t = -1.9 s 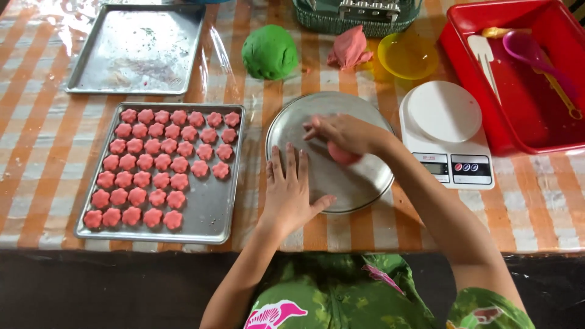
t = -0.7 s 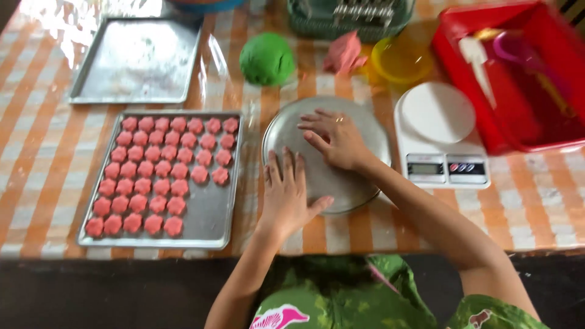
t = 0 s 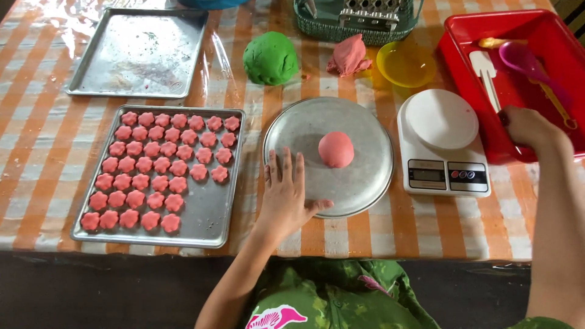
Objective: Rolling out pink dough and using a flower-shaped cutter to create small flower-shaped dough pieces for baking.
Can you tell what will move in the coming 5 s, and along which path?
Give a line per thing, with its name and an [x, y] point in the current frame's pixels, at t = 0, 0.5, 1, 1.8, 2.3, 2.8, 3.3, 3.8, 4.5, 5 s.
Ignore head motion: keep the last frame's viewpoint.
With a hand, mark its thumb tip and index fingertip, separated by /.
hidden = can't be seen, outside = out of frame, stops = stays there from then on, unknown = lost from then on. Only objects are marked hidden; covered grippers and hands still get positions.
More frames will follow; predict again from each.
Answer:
smooth pink dough piece: [335, 150] [338, 150] [339, 149] [327, 147] [328, 149] [328, 159] stops
steel rolling pin: hidden [535, 54] [510, 64] [330, 127] [332, 133] [332, 149] [331, 157] [331, 169] [330, 147] [331, 143]
left hand: [332, 202]/[298, 152] [342, 181]/[345, 122] [337, 173]/[349, 120] [302, 141]/[299, 108] [301, 143]/[300, 125] [312, 210]/[299, 144] [306, 222]/[299, 156] [307, 223]/[298, 175] [333, 180]/[303, 135] [327, 162]/[307, 123]
right hand: [511, 124]/[501, 122] [530, 101]/[537, 96] [504, 119]/[516, 112] [369, 140]/[370, 123] [359, 151]/[360, 128] [347, 194]/[357, 137] [355, 214]/[357, 151] [357, 214]/[357, 170] [342, 145]/[348, 124] [344, 137]/[346, 117]

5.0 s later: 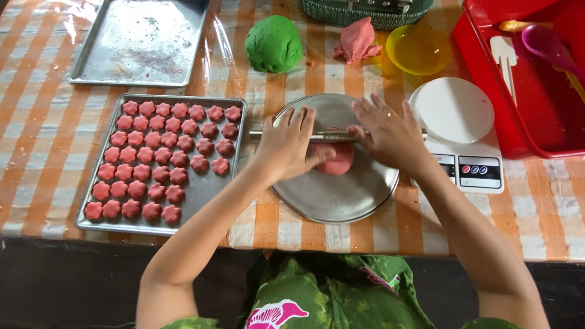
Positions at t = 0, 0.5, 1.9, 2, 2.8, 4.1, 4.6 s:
smooth pink dough piece: [334, 153] [331, 162] [330, 167] [329, 169] [329, 161] stops
steel rolling pin: [337, 135] [336, 162] [336, 166] [335, 166] [333, 137] [336, 173] [338, 190]
left hand: [333, 155]/[312, 114] [329, 225]/[311, 150] [335, 220]/[310, 154] [336, 210]/[310, 149] [323, 119]/[308, 119] [320, 233]/[315, 170] [322, 232]/[319, 196]
right hand: [351, 128]/[354, 107] [363, 173]/[359, 137] [349, 176]/[356, 141] [348, 168]/[353, 137] [350, 112]/[357, 119] [354, 229]/[362, 162] [358, 225]/[359, 193]

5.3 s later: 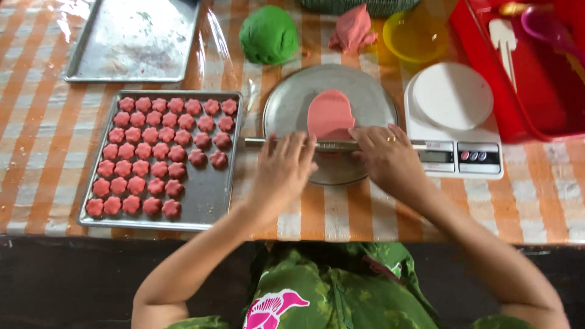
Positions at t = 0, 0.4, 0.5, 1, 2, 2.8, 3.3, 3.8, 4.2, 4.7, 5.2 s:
smooth pink dough piece: [330, 122] [330, 122] [330, 122] [329, 125] [329, 115] [327, 113] [328, 114] [327, 114] [326, 114] [326, 114] [328, 104]
steel rolling pin: [335, 145] [340, 141] [339, 140] [337, 122] [334, 87] [332, 97] [331, 118] [333, 141] [330, 125] [330, 101] [331, 81]
round metal plate: [330, 124] [329, 124] [329, 124] [329, 126] [327, 117] [327, 117] [327, 117] [327, 117] [327, 117] [327, 117] [328, 106]
left hand: [311, 169]/[310, 140] [302, 150]/[304, 136] [302, 150]/[305, 136] [326, 112]/[312, 89] [319, 41]/[300, 63] [315, 70]/[308, 61] [317, 126]/[305, 98] [316, 184]/[307, 143] [330, 155]/[306, 109] [321, 84]/[306, 73] [317, 51]/[302, 74]
right hand: [358, 156]/[353, 133] [359, 152]/[359, 134] [358, 152]/[358, 133] [339, 111]/[345, 79] [346, 37]/[372, 57] [354, 62]/[364, 70] [349, 113]/[355, 90] [362, 162]/[357, 137] [340, 124]/[347, 100] [331, 70]/[338, 36] [342, 43]/[357, 64]

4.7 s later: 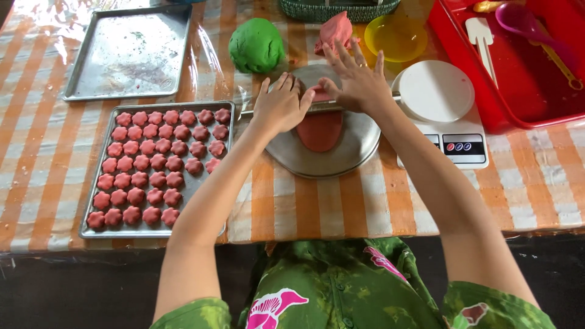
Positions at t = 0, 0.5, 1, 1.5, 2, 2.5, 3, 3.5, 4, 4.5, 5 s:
steel rolling pin: [322, 106] [321, 88] [321, 79] [320, 80] [321, 90] [320, 105] [322, 121] [323, 133] [322, 143] [332, 147] [558, 31]
left hand: [312, 90]/[297, 81] [306, 59]/[294, 82] [305, 38]/[292, 61] [301, 52]/[295, 66] [309, 74]/[300, 66] [316, 139]/[304, 91] [316, 180]/[309, 121] [314, 179]/[306, 130] [315, 177]/[307, 144] [324, 180]/[323, 146] [341, 166]/[324, 120]
right hand: [320, 77]/[325, 44] [330, 50]/[346, 70] [343, 16]/[357, 41] [339, 33]/[352, 50] [344, 56]/[352, 70] [342, 104]/[351, 89] [349, 180]/[354, 111] [353, 174]/[354, 127] [354, 171]/[354, 140] [367, 152]/[373, 140] [536, 87]/[549, 94]

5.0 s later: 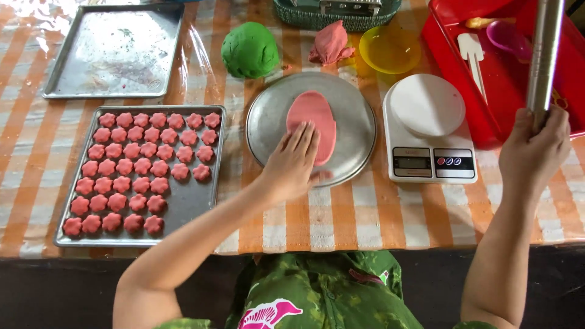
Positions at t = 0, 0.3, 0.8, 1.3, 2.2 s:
smooth pink dough piece: [313, 123] [326, 128] [312, 141] [308, 133] [305, 134]
steel rolling pin: [545, 57] [495, 70] [511, 55] [316, 149] [305, 124]
left hand: [334, 179]/[318, 132] [349, 118]/[326, 86] [325, 115]/[320, 88] [302, 157]/[290, 118] [287, 86]/[273, 105]
right hand: [523, 109]/[535, 116] [512, 116]/[530, 108] [517, 118]/[533, 104] [365, 152]/[360, 138] [315, 87]/[327, 57]

